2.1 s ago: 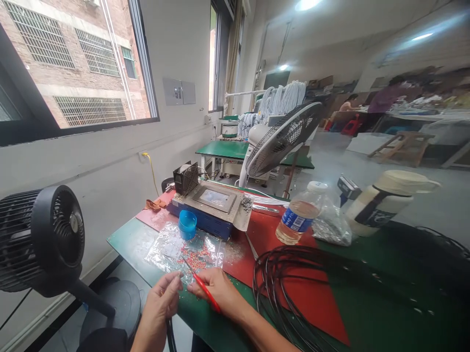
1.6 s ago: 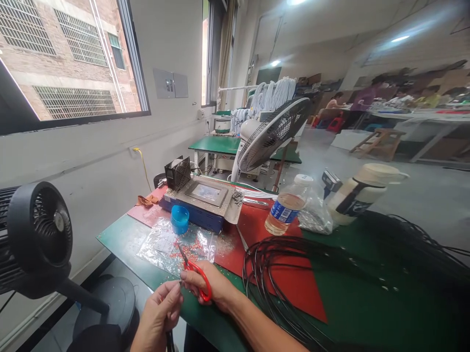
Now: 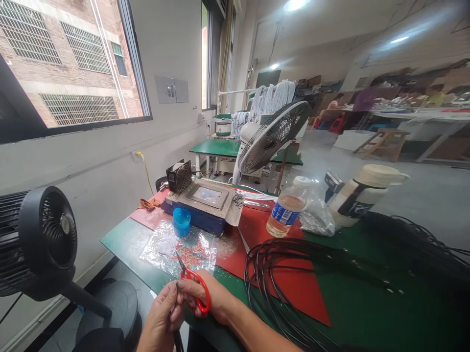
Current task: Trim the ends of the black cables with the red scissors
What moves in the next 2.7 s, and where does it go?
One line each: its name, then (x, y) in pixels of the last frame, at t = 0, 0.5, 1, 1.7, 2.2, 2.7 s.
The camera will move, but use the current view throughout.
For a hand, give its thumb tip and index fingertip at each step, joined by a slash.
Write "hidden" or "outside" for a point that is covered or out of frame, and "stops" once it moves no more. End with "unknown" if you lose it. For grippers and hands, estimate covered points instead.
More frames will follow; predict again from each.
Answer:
red-handled scissors: (190, 279) (191, 284) (193, 288) (193, 297) (193, 281) (190, 280)
black cable: (178, 338) (169, 344) (166, 347) outside (162, 350) (167, 345)
left hand: (176, 283)/(182, 301) (180, 288)/(182, 307) (181, 293)/(182, 315) (182, 306)/(184, 324) (175, 294)/(175, 313) (174, 290)/(177, 305)
right hand: (182, 279)/(183, 302) (182, 277)/(188, 306) (181, 285)/(189, 312) (179, 302)/(191, 325) (181, 279)/(186, 303) (181, 283)/(186, 300)

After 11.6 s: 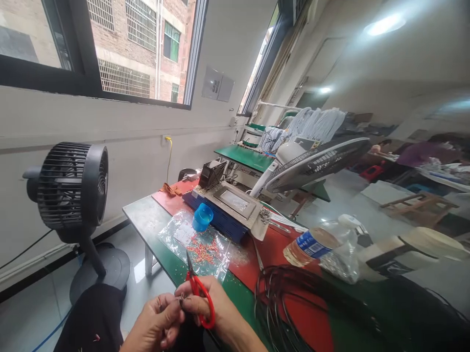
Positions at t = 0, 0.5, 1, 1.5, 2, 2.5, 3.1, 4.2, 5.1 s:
red-handled scissors: (197, 288) (212, 276) (205, 291) (214, 275) (215, 274) (208, 272) (201, 280) (212, 276) (214, 283)
black cable: (164, 344) (176, 330) (173, 305) (180, 303) (187, 318) (181, 313) (178, 315) (187, 331) (190, 330)
left hand: (181, 296)/(180, 316) (187, 280)/(188, 284) (189, 262)/(187, 265) (196, 260)/(195, 261) (200, 276)/(199, 277) (189, 266)/(188, 263) (189, 268)/(186, 265) (197, 280)/(199, 284) (198, 283)/(199, 296)
right hand: (185, 300)/(178, 295) (200, 280)/(196, 281) (194, 289)/(210, 295) (202, 271)/(214, 287) (206, 271)/(204, 288) (199, 275)/(208, 278) (205, 273)/(207, 280) (202, 279)/(203, 287) (207, 276)/(207, 301)

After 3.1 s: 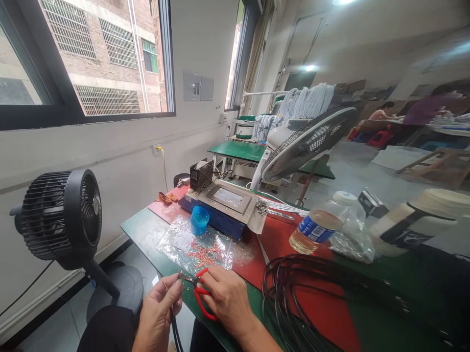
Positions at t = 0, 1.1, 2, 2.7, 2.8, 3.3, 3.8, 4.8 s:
red-handled scissors: (200, 288) (208, 283) (210, 289) (208, 287) (208, 287) (207, 286) (206, 289) (209, 285)
black cable: (175, 330) (187, 346) (189, 345) (192, 344) (193, 343) (189, 343) stops
left hand: (182, 278)/(182, 275) (194, 290)/(198, 293) (195, 292)/(198, 306) (195, 289)/(200, 302) (194, 288)/(200, 299) (192, 288)/(194, 287) (195, 290)/(194, 287) (195, 291)/(197, 289)
right hand: (203, 280)/(206, 287) (196, 288)/(201, 295) (200, 283)/(205, 311) (200, 283)/(203, 309) (200, 285)/(203, 309) (197, 287)/(200, 306) (194, 291)/(199, 305) (199, 278)/(202, 303)

